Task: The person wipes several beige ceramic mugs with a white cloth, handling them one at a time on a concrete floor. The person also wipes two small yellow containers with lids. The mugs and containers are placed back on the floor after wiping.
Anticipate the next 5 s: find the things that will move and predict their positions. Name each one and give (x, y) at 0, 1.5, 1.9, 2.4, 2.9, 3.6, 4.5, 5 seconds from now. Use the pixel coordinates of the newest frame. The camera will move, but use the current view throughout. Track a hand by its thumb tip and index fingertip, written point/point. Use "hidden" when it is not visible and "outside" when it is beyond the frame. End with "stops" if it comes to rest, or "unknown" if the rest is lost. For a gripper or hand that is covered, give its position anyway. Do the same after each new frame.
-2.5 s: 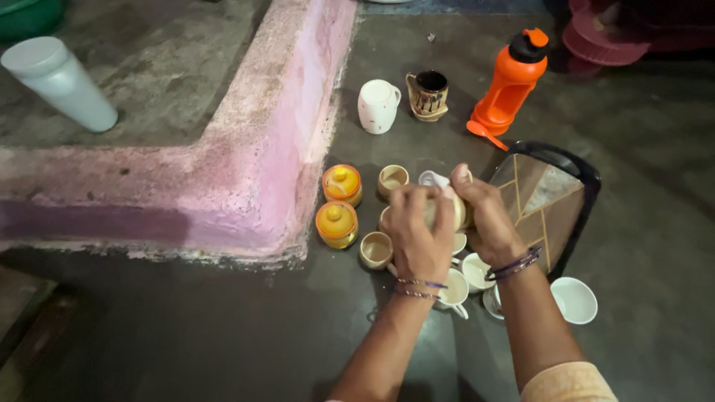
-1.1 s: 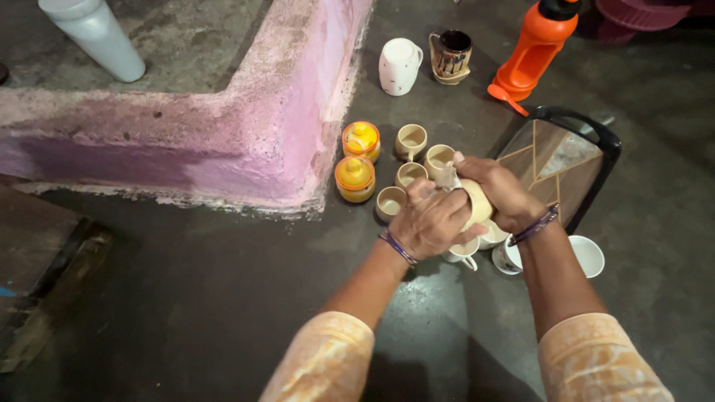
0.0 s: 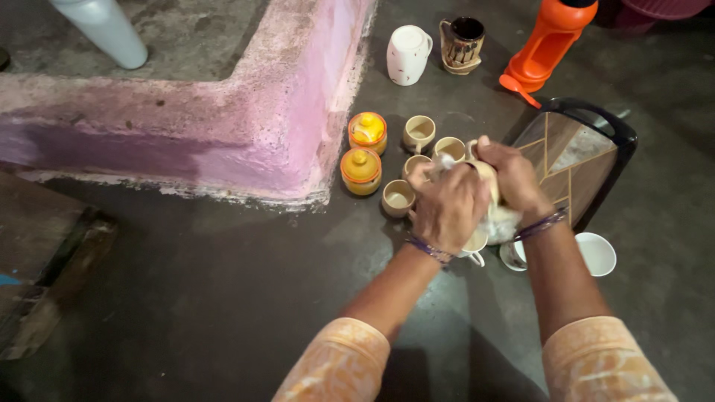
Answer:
beige mug with dark drip pattern: (484, 184) (474, 176) (464, 173) (434, 174) (462, 170) (460, 161) (459, 164) (437, 176)
white cloth: (449, 168) (461, 156) (449, 148) (425, 183) (442, 147) (429, 140) (427, 143) (425, 212)
left hand: (486, 181)/(485, 179) (461, 162)/(461, 148) (446, 153)/(449, 137) (407, 148)/(411, 155) (467, 181)/(468, 147) (474, 159)/(450, 128) (461, 162)/(450, 135) (416, 147)/(434, 159)
right hand: (480, 133)/(469, 153) (462, 170)/(454, 164) (452, 161)/(445, 167) (437, 177)/(431, 173) (470, 161)/(455, 154) (472, 144)/(461, 151) (477, 124)/(444, 154) (450, 159)/(439, 170)

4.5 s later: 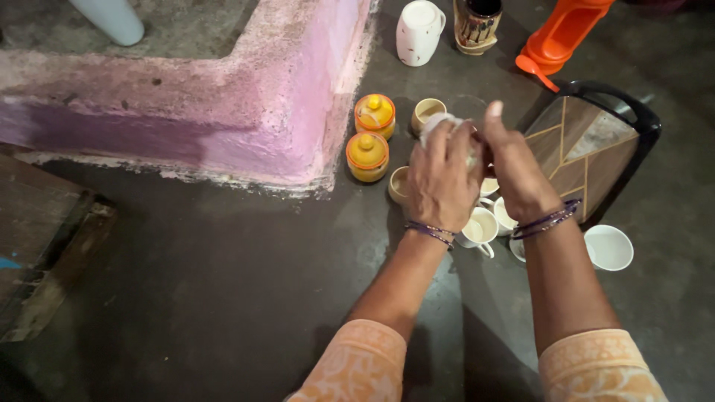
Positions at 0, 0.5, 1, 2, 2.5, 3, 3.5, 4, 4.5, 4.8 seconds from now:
beige mug with dark drip pattern: (475, 152) (451, 164) (445, 181) (459, 164) (475, 172) (471, 152) (448, 156) (465, 158) (439, 147) (465, 137)
white cloth: (442, 128) (434, 202) (424, 201) (444, 151) (452, 173) (453, 132) (436, 161) (448, 166) (441, 188) (450, 131)
left hand: (478, 150)/(467, 121) (428, 133)/(445, 147) (404, 110)/(417, 139) (441, 141)/(446, 121) (458, 171)/(471, 152) (476, 143)/(468, 116) (428, 111)/(420, 132) (446, 122)/(446, 134) (402, 131)/(415, 138) (449, 131)/(440, 105)
right hand: (496, 109)/(458, 141) (466, 147)/(453, 158) (444, 186)/(435, 181) (461, 174)/(454, 168) (476, 139)/(466, 154) (459, 152)/(446, 140) (451, 177)/(434, 158) (453, 170)/(448, 160) (451, 165)/(437, 146) (473, 145)/(461, 128)

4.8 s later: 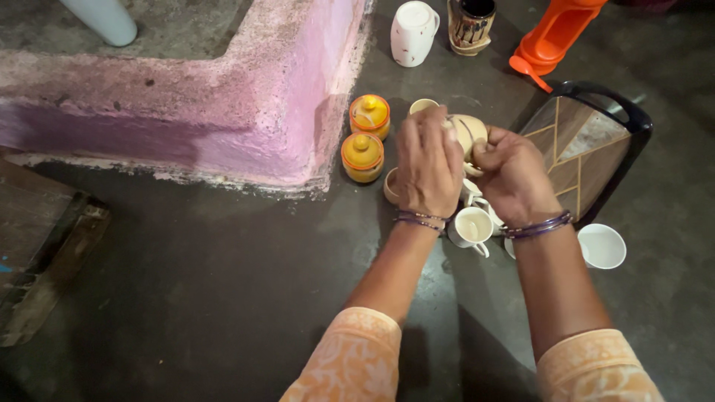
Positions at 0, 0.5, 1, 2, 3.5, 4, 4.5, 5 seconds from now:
beige mug with dark drip pattern: (465, 140) (455, 144) (466, 149) (453, 173) (453, 177) (449, 192) (444, 199) (454, 190)
white cloth: (450, 134) (434, 193) (445, 121) (433, 216) (410, 177) (405, 157) (408, 151) (423, 167)
left hand: (449, 134)/(440, 109) (408, 128)/(420, 149) (453, 121)/(445, 99) (427, 142)/(444, 154) (387, 124)/(405, 139) (364, 120)/(386, 120) (372, 118)/(393, 117) (399, 151)/(417, 116)
right hand: (472, 148)/(461, 131) (465, 159)/(456, 142) (484, 121)/(459, 141) (469, 127)/(454, 155) (472, 129)/(460, 160) (437, 152)/(438, 153) (428, 168)/(426, 175) (444, 153)/(442, 162)

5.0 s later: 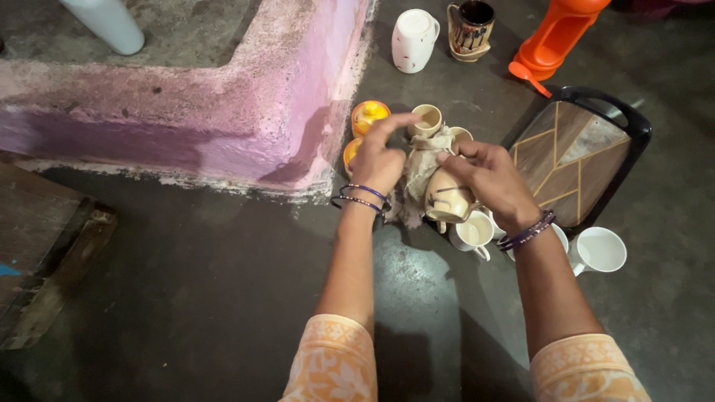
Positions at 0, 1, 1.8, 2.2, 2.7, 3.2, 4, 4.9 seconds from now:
beige mug with dark drip pattern: (449, 193) (464, 179) (472, 169) (470, 170) (467, 170) (478, 162) (473, 159) (482, 161)
white cloth: (419, 171) (416, 173) (459, 201) (479, 218) (455, 207) (474, 192) (466, 191) (400, 217)
left hand: (396, 155)/(412, 121) (407, 118)/(391, 118) (459, 131)/(436, 132) (489, 153)/(481, 140) (446, 140)/(451, 163) (475, 139)/(458, 139) (450, 131)/(448, 134) (484, 149)/(476, 127)
right hand: (439, 157)/(437, 165) (476, 135)/(469, 159) (483, 126)/(471, 161) (498, 127)/(484, 155) (484, 125)/(470, 161) (500, 121)/(484, 149) stops

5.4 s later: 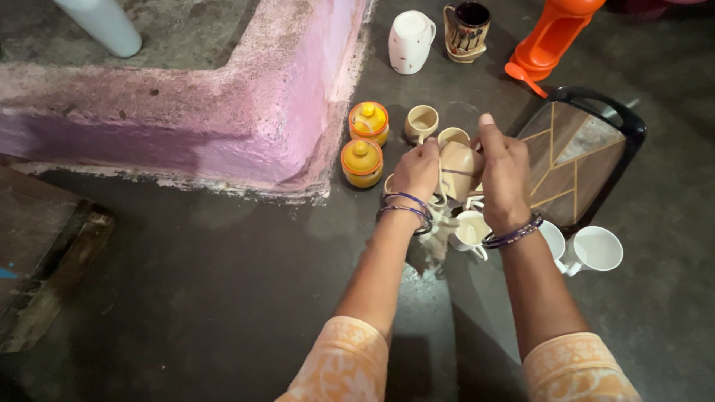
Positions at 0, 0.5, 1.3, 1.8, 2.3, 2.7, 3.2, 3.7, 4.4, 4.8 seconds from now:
beige mug with dark drip pattern: (458, 171) (482, 162) (446, 159) (454, 153) (451, 157) (452, 171) (486, 183) hidden hidden (455, 165)
white cloth: (436, 223) (400, 225) (443, 216) (427, 138) (397, 155) (419, 136) (478, 189) (454, 256) (464, 248) (417, 152)
left hand: (432, 136)/(435, 152) (485, 146)/(470, 139) (410, 142)/(424, 145) (425, 135)/(427, 132) (354, 116)/(363, 129) (420, 122)/(404, 133) (508, 199)/(485, 182) (449, 143)/(454, 174) (454, 148)/(457, 170) (434, 128)/(433, 141)
right hand: (487, 120)/(472, 153) (503, 120)/(484, 150) (460, 138)/(458, 155) (469, 131)/(464, 147) (478, 135)/(471, 145) (466, 135)/(449, 147) (481, 136)/(470, 156) (468, 129)/(456, 152) (462, 136)/(457, 151) (447, 163)/(446, 137)

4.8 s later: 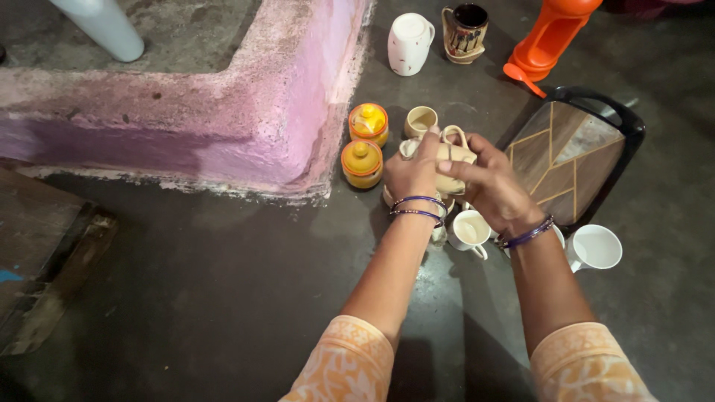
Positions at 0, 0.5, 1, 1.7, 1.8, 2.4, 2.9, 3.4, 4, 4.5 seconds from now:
beige mug with dark drip pattern: (452, 166) (448, 163) (444, 167) (442, 165) (444, 165) (442, 170) (438, 174) (449, 175) (453, 154) (474, 138)
white cloth: (416, 154) (425, 128) (421, 136) (421, 151) (424, 139) (420, 156) (411, 153) (438, 157) (439, 162) (435, 172)
left hand: (432, 129)/(431, 143) (412, 115)/(413, 122) (426, 145)/(412, 133) (409, 127)/(415, 129) (431, 144)/(420, 130) (431, 153)/(432, 140) (427, 144)/(416, 147) (447, 165)/(447, 139) (429, 127)/(432, 126) (428, 137)/(433, 153)
right hand: (445, 165)/(444, 139) (426, 181)/(448, 132) (423, 188)/(439, 139) (424, 191)/(446, 148) (428, 191)/(448, 145) (427, 203)/(443, 154) (425, 205)/(439, 159) (474, 133)/(450, 154) (456, 154)/(451, 155) (478, 141)/(478, 134)

